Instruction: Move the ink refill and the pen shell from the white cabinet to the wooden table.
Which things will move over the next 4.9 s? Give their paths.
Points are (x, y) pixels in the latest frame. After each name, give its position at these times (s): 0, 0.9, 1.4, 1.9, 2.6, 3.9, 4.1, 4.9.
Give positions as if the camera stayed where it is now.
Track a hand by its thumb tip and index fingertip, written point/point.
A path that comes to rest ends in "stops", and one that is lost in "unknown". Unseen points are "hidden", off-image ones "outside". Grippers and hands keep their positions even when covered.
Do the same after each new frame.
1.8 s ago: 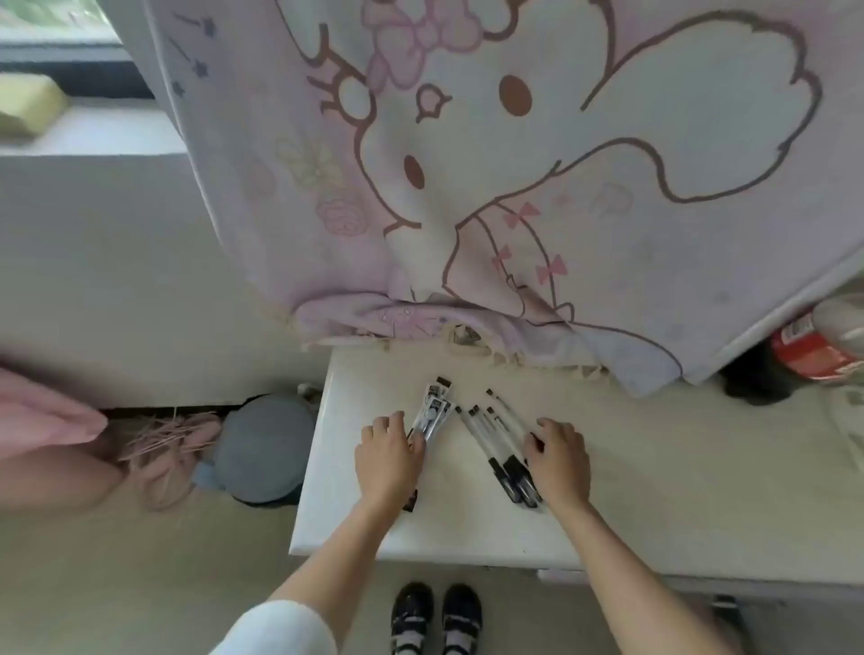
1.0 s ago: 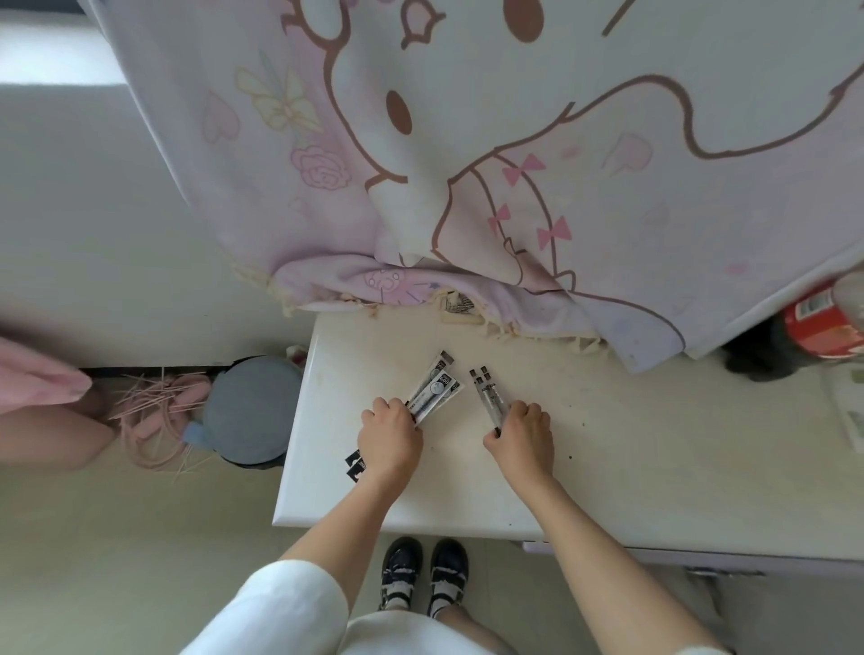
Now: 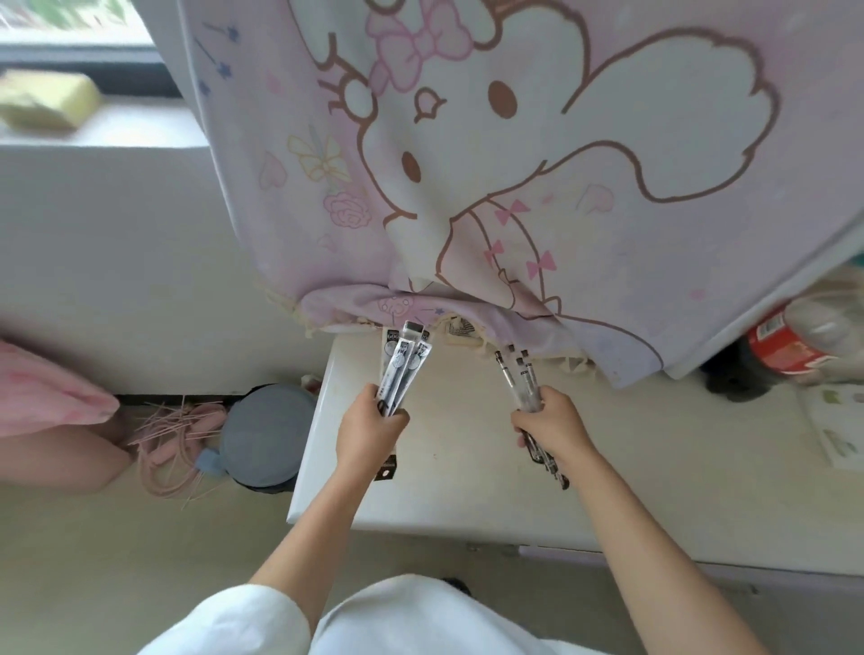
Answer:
bunch of ink refill packets: (396, 389) (446, 428) outside outside hidden hidden hidden hidden
bunch of clear pens with black grips: (531, 409) (568, 538) outside hidden hidden hidden hidden hidden
left hand: (395, 412)/(385, 409) (434, 451)/(420, 445) outside outside unknown
right hand: (516, 421)/(522, 410) (544, 548)/(557, 555) outside unknown

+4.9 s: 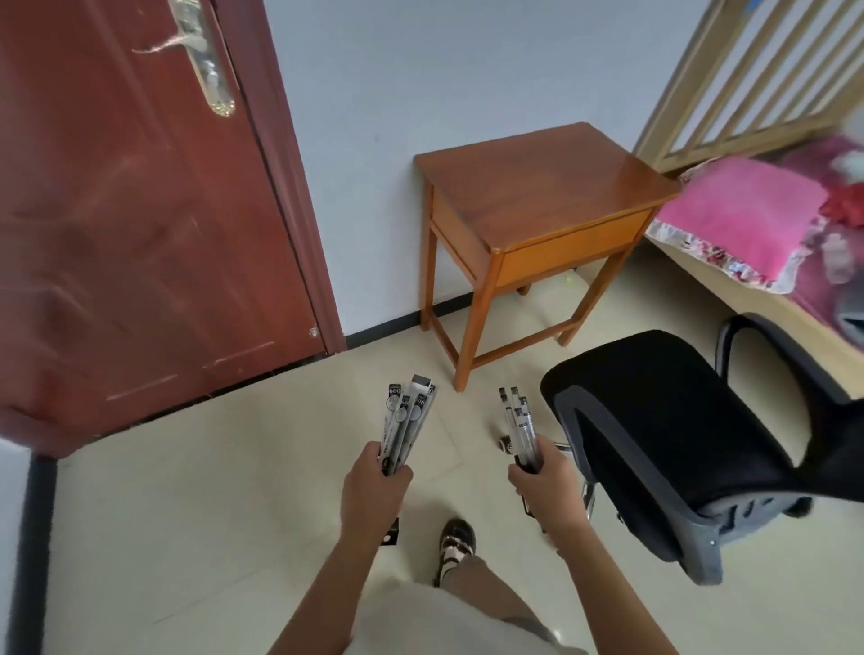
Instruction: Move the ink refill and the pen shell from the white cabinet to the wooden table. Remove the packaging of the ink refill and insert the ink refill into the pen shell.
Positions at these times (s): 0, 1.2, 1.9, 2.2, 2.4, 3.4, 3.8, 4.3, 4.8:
bunch of ink refill packets: (398, 443) (495, 183) (509, 145) (543, 149) (554, 148) (529, 152) (543, 162) (554, 166) (556, 163)
bunch of clear pens with black grips: (525, 448) (563, 218) (593, 177) (613, 162) (621, 151) (557, 148) (562, 153) (563, 157) (573, 156)
left hand: (399, 468)/(389, 472) (493, 212)/(491, 210) (505, 177)/(503, 174) (536, 179)/(532, 179) (545, 177)/(543, 176) (515, 172)/(503, 170) (520, 175)/(506, 169) (535, 172)/(517, 169) (537, 171)/(518, 157)
right hand: (518, 472)/(532, 470) (552, 239)/(555, 232) (583, 201)/(588, 194) (603, 184)/(607, 175) (611, 175)/(618, 165) (555, 159)/(548, 143) (561, 163)/(556, 143) (558, 162)/(559, 156) (567, 164)/(564, 148)

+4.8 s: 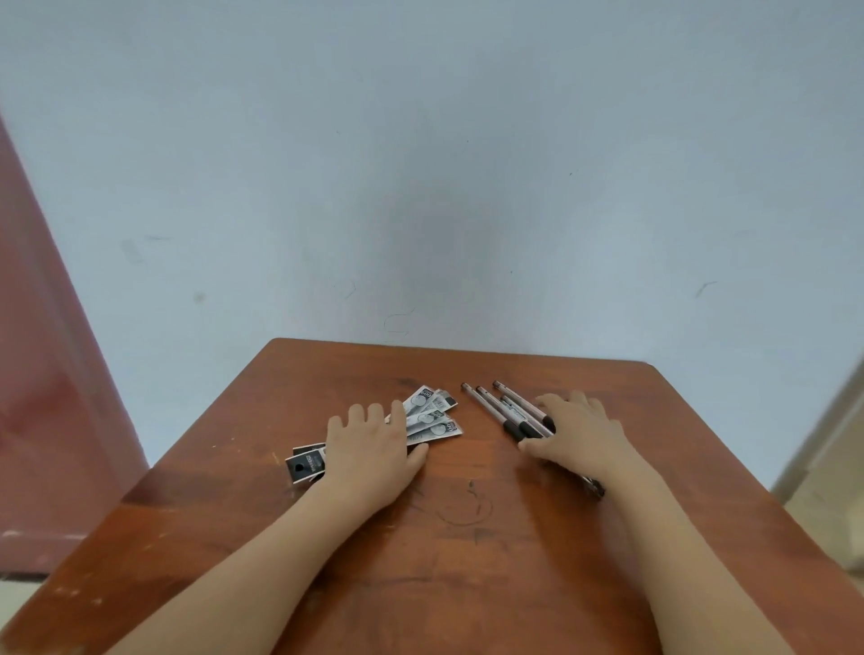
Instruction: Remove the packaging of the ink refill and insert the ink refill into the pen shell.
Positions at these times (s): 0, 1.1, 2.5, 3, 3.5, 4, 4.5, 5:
bunch of clear pens with black grips: (527, 425) (542, 436) stops
clear pen shell with black grip: hidden (462, 385) (422, 389) (441, 406) (453, 426) (458, 424) (455, 429) (457, 434)
pen cap with black clip: hidden (518, 397) (609, 381) (619, 417) (605, 437) hidden hidden hidden
metal pen tip cone: hidden hidden (476, 372) (494, 389) (509, 407) (515, 407) (509, 417) (513, 426)
left hand: (425, 432)/(398, 388) (443, 398)/(443, 359) (410, 384)/(430, 379) (442, 409)/(445, 402) (460, 422)/(465, 422) (462, 428)/(473, 423) (459, 430)/(471, 418) (464, 438)/(476, 430)
right hand: (517, 437)/(533, 400) (509, 396)/(509, 398) (595, 386)/(588, 384) (611, 425)/(612, 420) (609, 446)/(604, 438) (532, 363)/(525, 410) (498, 412)/(494, 418) (503, 408)/(512, 430)

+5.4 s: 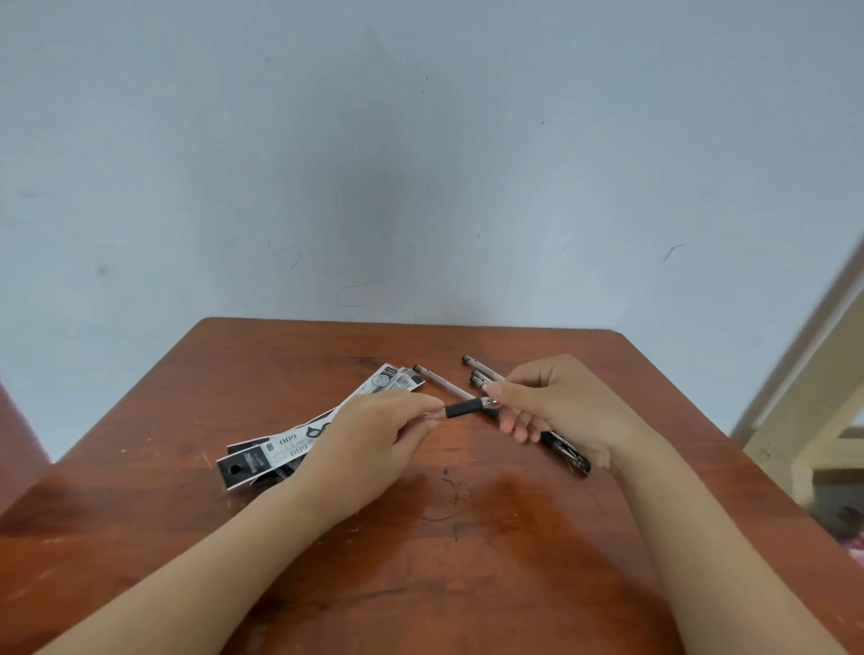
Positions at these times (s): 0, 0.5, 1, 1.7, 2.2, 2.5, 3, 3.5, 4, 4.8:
clear pen shell with black grip: (427, 415) (429, 418) (431, 423) (430, 418) (438, 452) (445, 477) (444, 487) stops
metal pen tip cone: (493, 402) (615, 416) (594, 429) (602, 431) stops
empty clear ink refill: hidden (496, 402) (502, 411) (521, 405) (612, 370) (603, 383) stops
single refill wrapper: hidden hidden hidden hidden (314, 435) (314, 435) (314, 435) (334, 417) (354, 397) (386, 405)
left hand: (439, 417)/(451, 406) (438, 415)/(453, 402) (440, 422)/(456, 408) (443, 421)/(453, 412) (455, 450)/(470, 450) (469, 472)/(484, 464) (467, 460)/(461, 449) (367, 412)/(372, 392) (381, 380)/(382, 384) (409, 387)/(412, 384)
right hand: (480, 387)/(488, 410) (622, 420)/(609, 422) (595, 437)/(586, 430) (552, 396)/(556, 404) (646, 371)/(638, 372) (643, 397)/(633, 395) (635, 368)/(634, 362) (434, 400)/(427, 394) (433, 393)/(427, 365) (441, 374)/(446, 356)

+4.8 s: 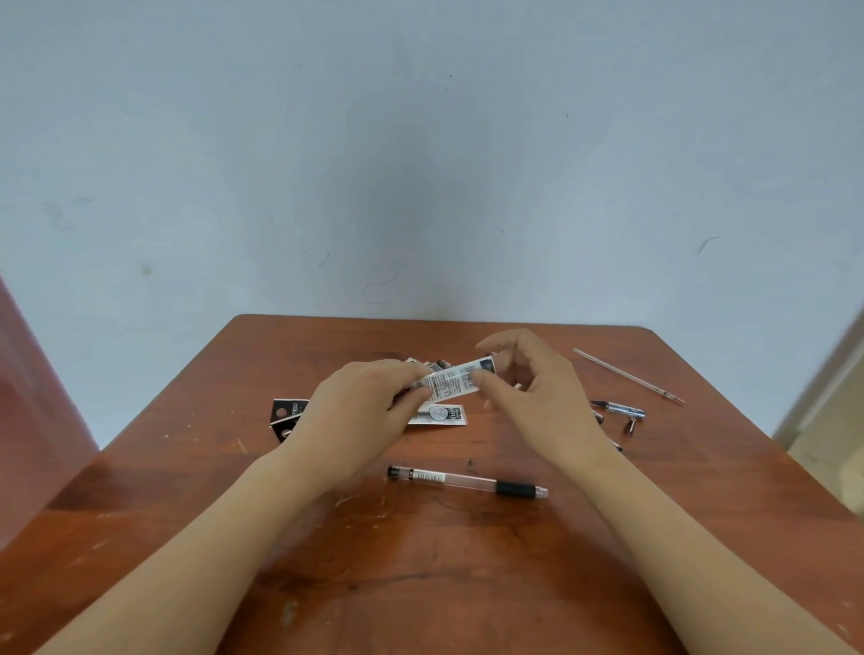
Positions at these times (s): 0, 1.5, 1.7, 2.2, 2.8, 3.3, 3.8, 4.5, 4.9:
single refill wrapper: (412, 393) (359, 368) (254, 341) (222, 392) stops
black ink refill: hidden (492, 345) (528, 324) (510, 340) (480, 360) (441, 384) (445, 373) (435, 385) (438, 388)
tiny white refill tip protector: hidden hidden hidden hidden hidden hidden (509, 351) (556, 419) (694, 420)
left hand: (434, 377)/(437, 376) (388, 353)/(399, 345) (280, 318)/(295, 313) (256, 376)/(269, 371) (360, 328)/(358, 327) (452, 383)/(457, 373) (440, 362)/(457, 361) (430, 384)/(453, 369) (434, 392)/(457, 377)
right hand: (465, 365)/(471, 347) (532, 336)/(542, 341) (570, 322)/(583, 331) (554, 336)/(564, 341) (526, 349)/(536, 351) (483, 359)/(486, 373) (512, 337)/(518, 349) (556, 417)/(552, 424) (713, 424)/(693, 423)

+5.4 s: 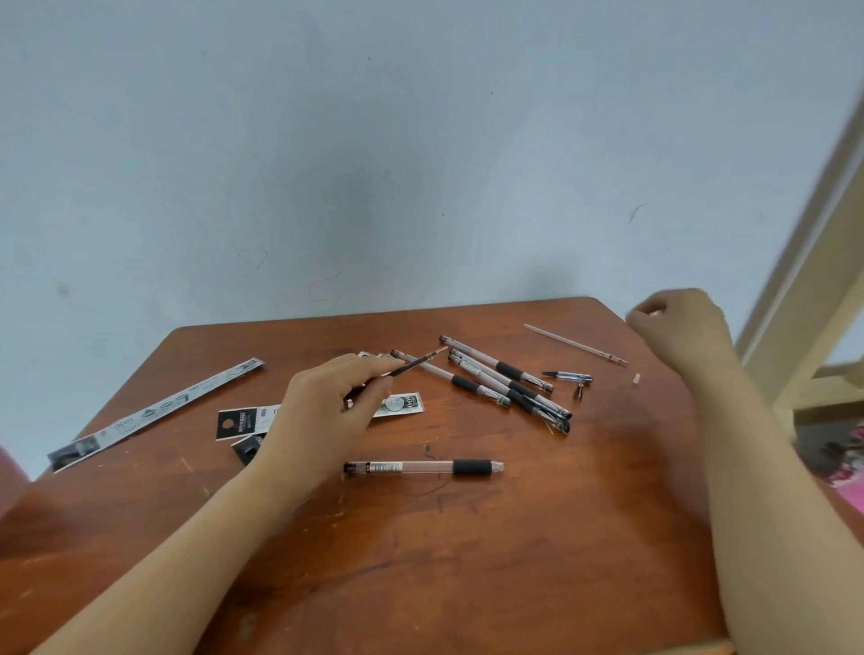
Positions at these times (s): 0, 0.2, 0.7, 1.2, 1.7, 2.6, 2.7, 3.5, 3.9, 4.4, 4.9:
clear pen shell with black grip: (424, 467) (424, 467) (424, 467) (426, 468) (408, 401) (403, 389) (401, 385) (384, 378) (388, 382) (391, 387) (393, 391)
metal pen tip cone: (578, 393) (578, 393) (578, 393) (578, 393) (578, 393) (578, 393) (578, 393) (578, 393) (574, 396) (525, 324) (470, 346)
black ink refill: (385, 375) (393, 359) (413, 371) (490, 326) (527, 310) (514, 302) (480, 317) (439, 332) (445, 340) (452, 350) (452, 356)
left hand: (387, 375)/(409, 353) (386, 362)/(407, 356) (406, 374)/(419, 394) (458, 440)/(445, 410) (420, 398)/(435, 408) (410, 384)/(426, 392) (405, 380)/(425, 387) (397, 374)/(408, 372) (403, 378)/(411, 374) (407, 385)/(415, 382) (405, 388)/(416, 384)
right hand: (634, 320)/(624, 323) (504, 312)/(498, 321) (425, 362)/(421, 368) (504, 288)/(498, 288) (560, 280)/(552, 285) (544, 266)/(535, 274) (505, 283)/(494, 290) (568, 365)/(587, 379) (571, 395)/(569, 394) (521, 325)/(521, 317) (470, 348)/(470, 337)

